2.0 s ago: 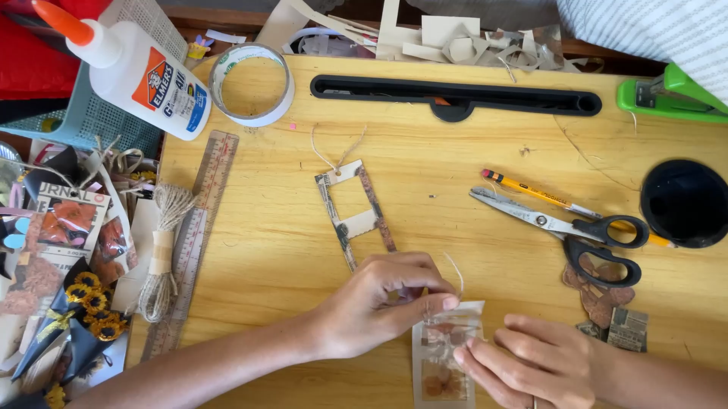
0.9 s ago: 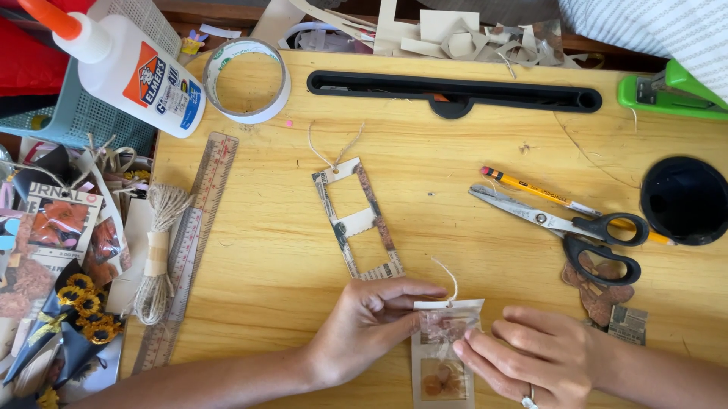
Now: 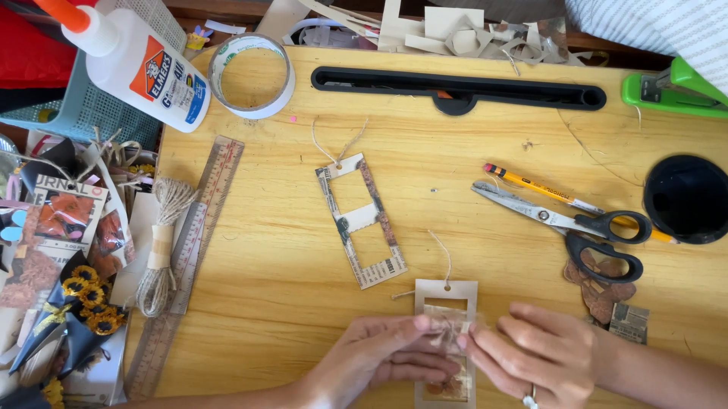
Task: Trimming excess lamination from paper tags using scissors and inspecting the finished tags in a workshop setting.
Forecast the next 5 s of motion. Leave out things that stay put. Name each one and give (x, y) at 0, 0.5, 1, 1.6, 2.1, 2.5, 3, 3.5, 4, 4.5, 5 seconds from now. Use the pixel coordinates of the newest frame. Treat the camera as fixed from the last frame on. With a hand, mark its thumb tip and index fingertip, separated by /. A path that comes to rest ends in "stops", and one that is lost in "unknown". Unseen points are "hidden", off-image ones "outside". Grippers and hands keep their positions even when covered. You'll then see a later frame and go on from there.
black-handled scissors: (564, 223) (564, 223) (566, 221) (570, 217) (560, 234) (537, 245) (537, 229) (531, 227) (519, 225) (506, 205) (497, 205)
small piece of clear tape: (449, 329) (465, 350) (442, 314) (465, 277) (461, 286) (456, 281) (461, 281) stops
left hand: (427, 325)/(459, 332) (443, 365)/(460, 334) (439, 321)/(441, 322) (441, 291)/(446, 282) (445, 313)/(453, 288) (438, 313)/(447, 282) (436, 315)/(445, 286) (439, 315)/(446, 285) (439, 316)/(446, 284) (439, 317)/(448, 285) (436, 315)/(446, 277)
right hand: (463, 345)/(465, 345) (565, 274)/(557, 246) (603, 249)/(610, 218) (614, 258)/(622, 223) (604, 268)/(610, 250) (563, 287)/(563, 271) (590, 244)/(573, 223) (579, 248)/(576, 215) (573, 230)/(558, 202) (542, 267)/(542, 254) (536, 224)/(521, 191)

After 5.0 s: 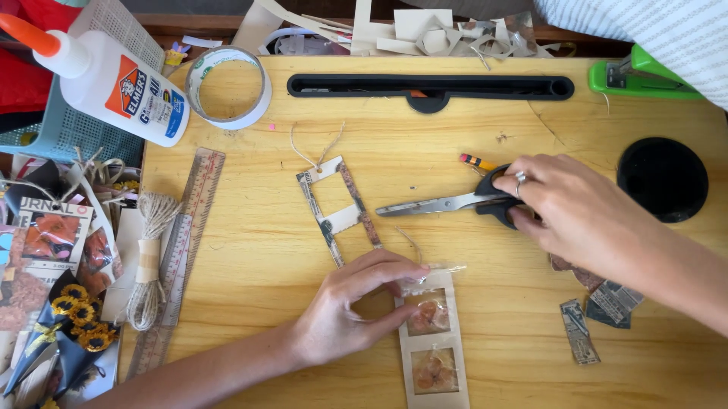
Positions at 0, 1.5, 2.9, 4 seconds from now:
black-handled scissors: (473, 200) (552, 292) (528, 288) (536, 286)
right hand: (516, 216)/(499, 184) (605, 331)/(592, 315) (574, 325)/(573, 310) (583, 324)/(574, 306)

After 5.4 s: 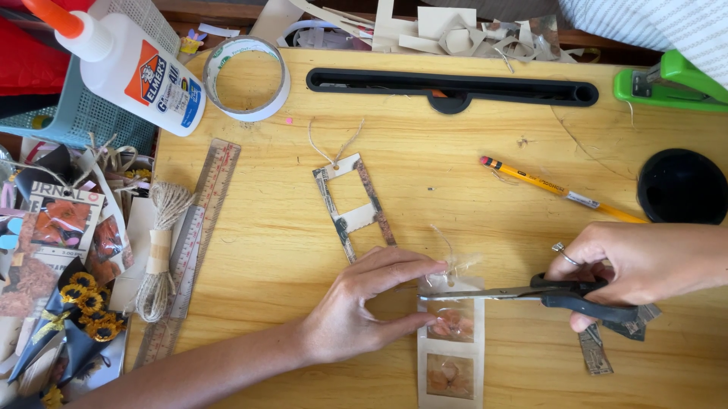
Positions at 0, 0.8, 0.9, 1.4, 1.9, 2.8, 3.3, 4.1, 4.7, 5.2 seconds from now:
black-handled scissors: (528, 294) (511, 293) (509, 291) (504, 292) (530, 221) stops
small piece of clear tape: (453, 270) (453, 267) (452, 267) (452, 263) (419, 216) (327, 212) (310, 210) stops
left hand: (435, 320)/(444, 268) (436, 320)/(443, 265) (437, 320)/(444, 265) (436, 319)/(441, 263) (404, 271)/(406, 221) (304, 206)/(319, 173) (325, 272)/(339, 266) (423, 356)/(434, 339) (408, 369)/(431, 342) (392, 360)/(422, 322)
right hand: (566, 333)/(584, 316) (549, 335)/(573, 307) (545, 334)/(570, 308) (540, 331)/(558, 316) (560, 267)/(560, 217) (554, 267)/(566, 242) (565, 297)/(546, 271) (495, 339)/(453, 314) (497, 338)/(460, 303) (538, 315)/(487, 278)

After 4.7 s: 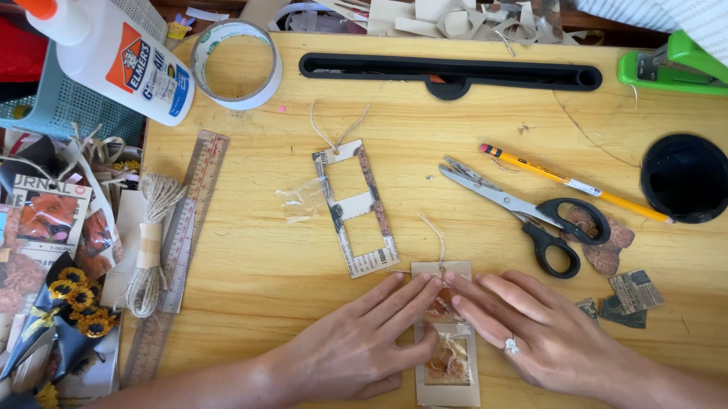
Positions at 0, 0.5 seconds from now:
left hand: (405, 363)/(428, 336) (388, 354)/(418, 315)
right hand: (495, 331)/(457, 296) (537, 306)/(484, 269)

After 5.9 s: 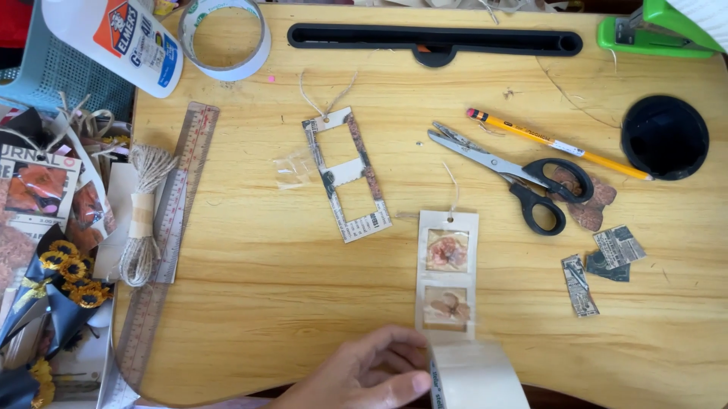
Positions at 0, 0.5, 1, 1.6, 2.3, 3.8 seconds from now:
beige tag with pressed-flower windows: (447, 279) (451, 306) (455, 315) (456, 323) (466, 329) (455, 341)
wide roll of clear packing tape: (475, 379) (460, 386) (443, 398) (437, 403) (433, 404) outside
left hand: (424, 385)/(435, 356) outside/(456, 354) outside/(444, 359) outside/(418, 311) outside/(406, 311) outside/(416, 350)

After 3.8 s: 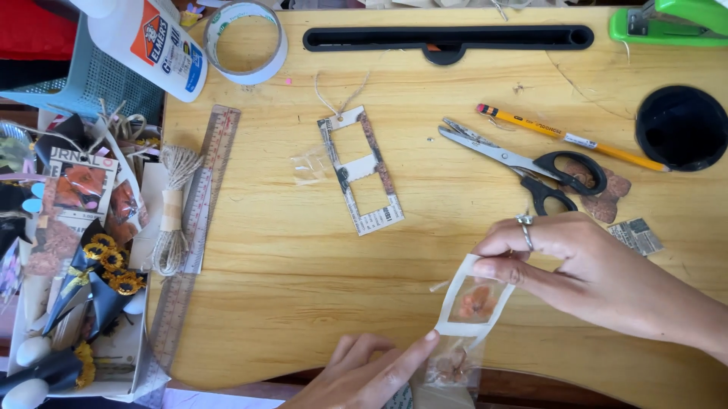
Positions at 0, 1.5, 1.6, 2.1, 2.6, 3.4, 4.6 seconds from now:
beige tag with pressed-flower windows: (465, 326) (465, 327) (467, 327) (459, 335) (437, 338) stops
black-handled scissors: (524, 165) (524, 165) (524, 165) (525, 166) (681, 269) (532, 387) (506, 384)
wide roll of clear packing tape: (423, 399) (427, 394) (425, 393) (428, 390) (415, 390) (412, 390) (400, 388)
left hand: outside/(428, 337) outside/(470, 339) outside/(469, 338) outside/(461, 345) outside/(427, 333) outside/(437, 331) outside/(442, 330)
right hand: (485, 273)/(473, 278) (516, 216)/(486, 193) (594, 163)/(573, 130) (557, 209)/(564, 167) (704, 288)/(648, 275) outside (539, 403)/(575, 408)

